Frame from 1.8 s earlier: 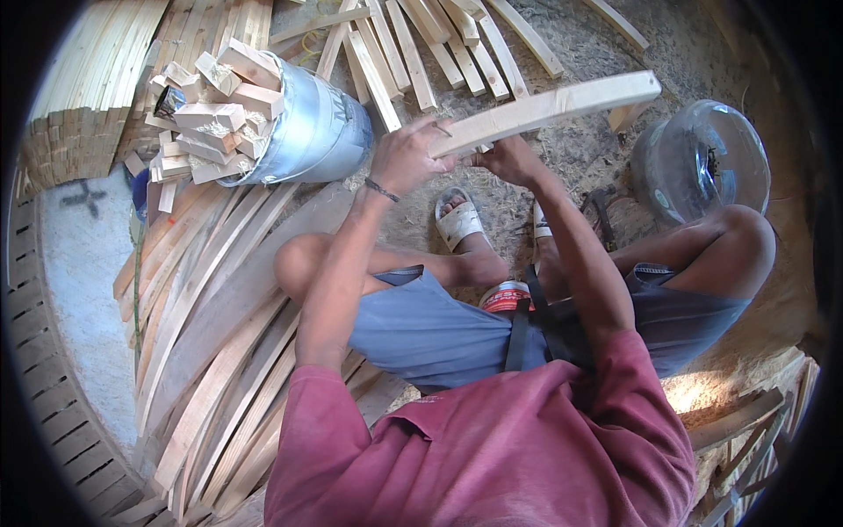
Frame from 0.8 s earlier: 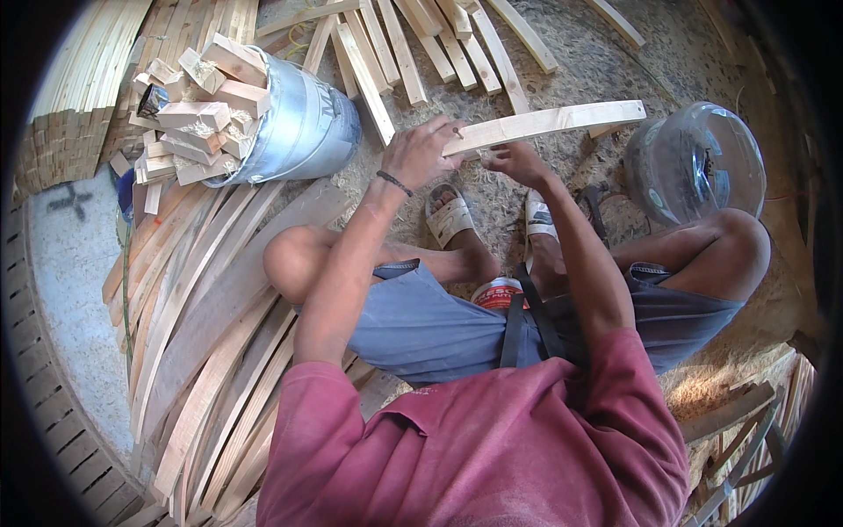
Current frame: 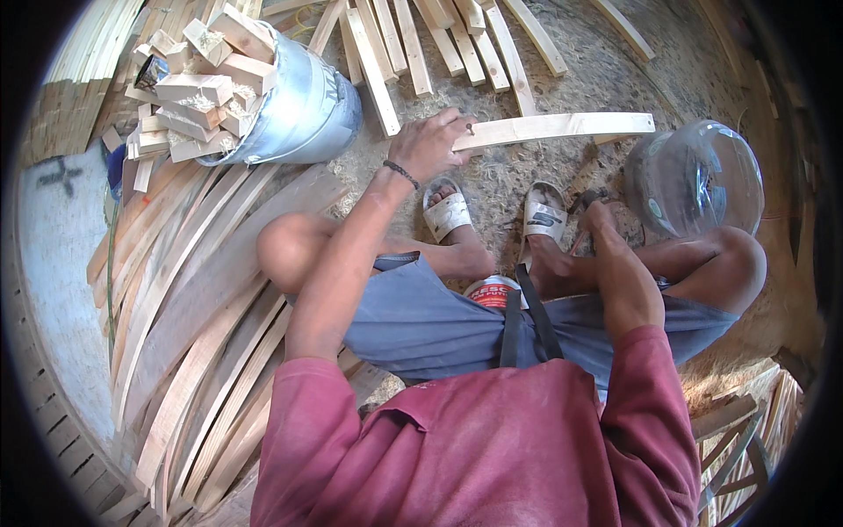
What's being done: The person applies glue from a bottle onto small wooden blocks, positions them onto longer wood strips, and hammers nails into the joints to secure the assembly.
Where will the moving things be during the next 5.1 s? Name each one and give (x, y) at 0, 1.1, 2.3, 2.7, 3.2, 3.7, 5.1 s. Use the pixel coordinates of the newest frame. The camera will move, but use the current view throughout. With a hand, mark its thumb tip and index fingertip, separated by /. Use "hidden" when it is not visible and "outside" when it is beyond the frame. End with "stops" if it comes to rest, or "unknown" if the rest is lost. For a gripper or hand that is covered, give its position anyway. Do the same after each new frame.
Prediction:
claw hammer: (589, 211) (551, 200) (405, 193) (322, 207) (392, 203) (277, 298) (502, 175)
right hand: (587, 222)/(593, 217) (555, 199)/(555, 188) (537, 183)/(542, 171) (549, 173)/(551, 166) (564, 163)/(566, 153) (586, 152)/(581, 144) (541, 187)/(552, 186)

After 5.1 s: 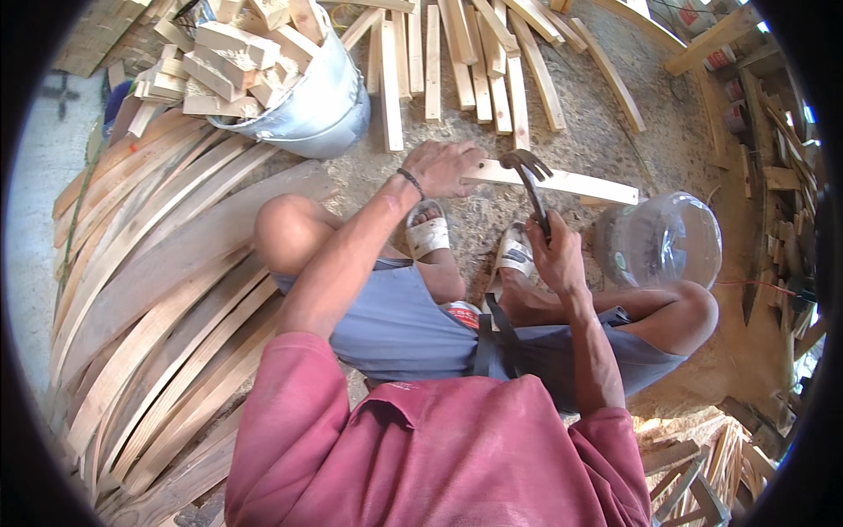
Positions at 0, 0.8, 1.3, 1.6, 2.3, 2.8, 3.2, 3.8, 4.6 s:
curved wood strip assembly with two legs: (549, 179) (551, 176) (546, 178) (541, 177) (543, 182) (544, 147) (437, 6) outside outside
claw hammer: (535, 200) (530, 202) (557, 194) (555, 174) (548, 179) (617, 180) (743, 284) (731, 262) (726, 253)
left hand: (471, 188)/(476, 155) (474, 186)/(476, 151) (469, 181)/(476, 149) (468, 182)/(473, 148) (472, 186)/(477, 154) (464, 168)/(461, 127) (410, 116)/(403, 74) (378, 96)/(413, 65) (385, 107)/(431, 68)
right hand: (531, 224)/(539, 225) (528, 224)/(535, 225) (545, 222)/(548, 215) (544, 201)/(549, 197) (542, 203)/(549, 204) (610, 199)/(607, 197) (734, 271)/(728, 259) (726, 255)/(714, 245) (717, 248)/(706, 235)

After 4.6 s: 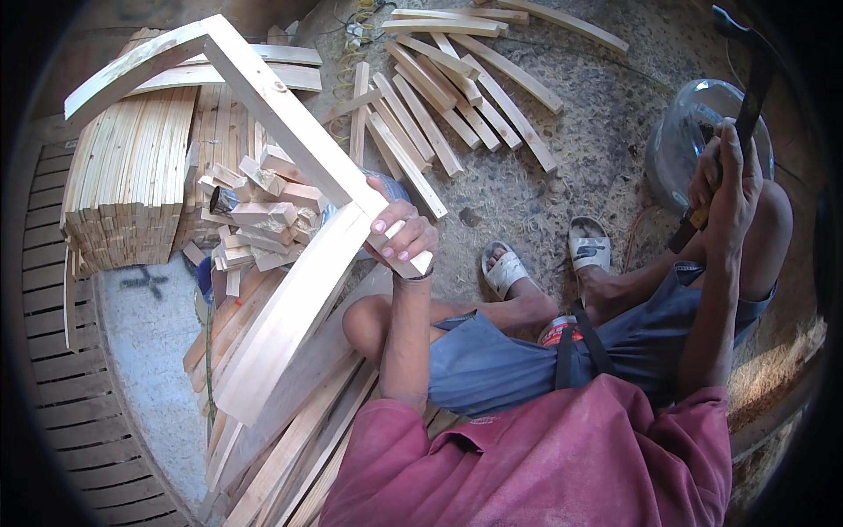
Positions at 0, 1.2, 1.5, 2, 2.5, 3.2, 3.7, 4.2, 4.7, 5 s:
curved wood strip assembly with two legs: (292, 125) (304, 122) (364, 113) (519, 115) (559, 154) (547, 158) (546, 168) (559, 158) stops
claw hammer: (744, 125) (735, 126) (731, 119) (720, 117) (638, 138) (592, 242) (551, 169) (478, 198) (471, 197) (469, 195)
left hand: (363, 223)/(370, 178) (343, 207)/(360, 173) (394, 201)/(373, 174) (479, 203)/(455, 174) (511, 215)/(497, 194) (510, 224)/(491, 210) (515, 222)/(496, 209) (515, 220)/(503, 201) (518, 215)/(504, 199) (521, 222)/(503, 215)
right hand: (729, 128)/(713, 122) (718, 129)/(704, 124) (717, 121)/(700, 124) (700, 124)/(692, 129) (625, 160)/(635, 121) (582, 259)/(586, 232) (502, 156)/(519, 157) (452, 220)/(458, 205) (439, 218)/(454, 207) (440, 211)/(449, 206)

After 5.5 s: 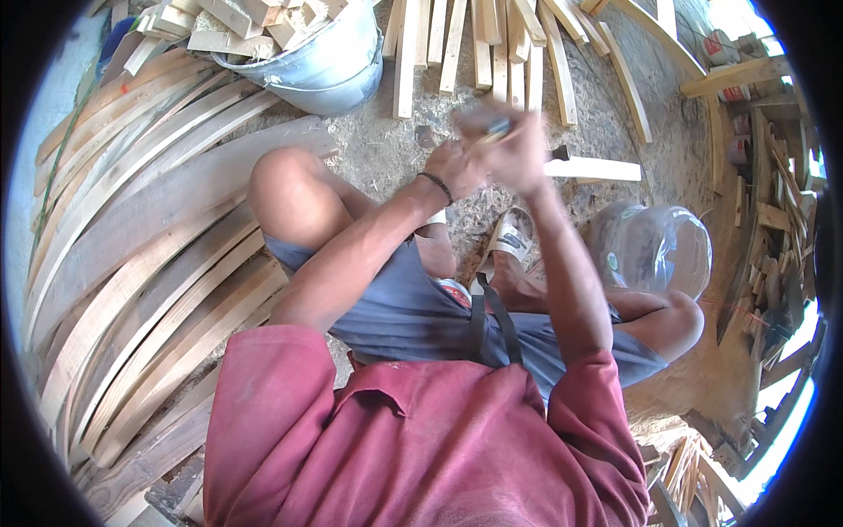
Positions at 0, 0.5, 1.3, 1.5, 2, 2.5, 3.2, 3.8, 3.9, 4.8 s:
curved wood strip assembly with two legs: (556, 167) (577, 167) (562, 174) (566, 173) (536, 186) (533, 195) (574, 201) (570, 188) (569, 187) (527, 189)
claw hammer: (511, 137) (536, 132) (523, 170) (526, 166) (553, 177) (552, 183) (558, 204) (546, 178) (549, 178) (582, 162)
left hand: (493, 172)/(484, 155) (489, 182)/(484, 158) (486, 192)/(474, 166) (491, 190)/(475, 178) (484, 204)/(468, 180) (486, 209)/(472, 182) (484, 205)/(489, 179) (485, 195)/(481, 174) (485, 196)/(480, 177) (480, 205)/(473, 179)
right hand: (460, 125)/(476, 130) (498, 109)/(510, 127) (469, 169)/(483, 173) (485, 147)/(502, 164) (524, 150)/(534, 168) (528, 162)/(540, 181) (531, 170)/(547, 182) (525, 161)/(538, 166) (526, 162)/(540, 165) (551, 138)/(549, 134)

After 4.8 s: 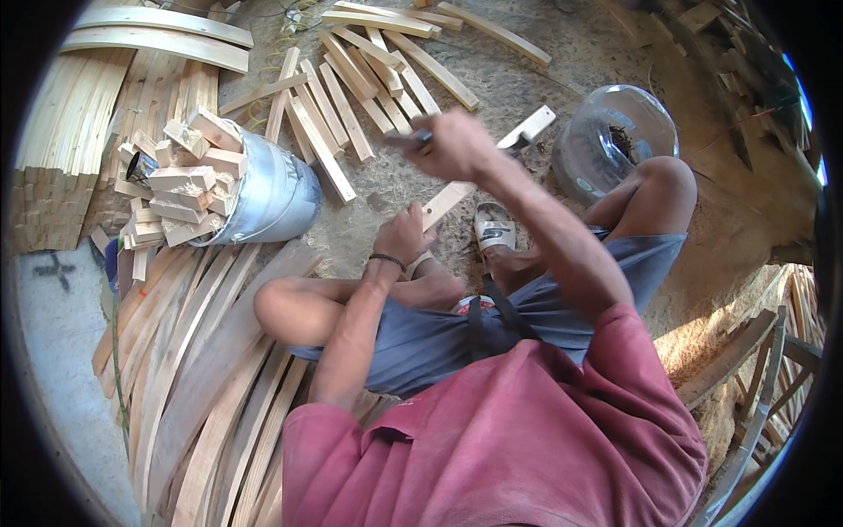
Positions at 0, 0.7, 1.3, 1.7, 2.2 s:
curved wood strip assembly with two legs: (461, 190) (296, 91) (361, 90) (451, 118) (468, 127)
claw hammer: (454, 142) (643, 164) (561, 190) (522, 206) (516, 220)
left hand: (434, 228)/(416, 213) (329, 213)/(335, 203) (351, 187)/(334, 178) (396, 183)/(379, 168) (410, 184)/(395, 166)
right hand: (412, 149)/(416, 145) (613, 146)/(622, 167) (531, 194)/(549, 186) (519, 222)/(519, 218) (520, 251)/(511, 241)

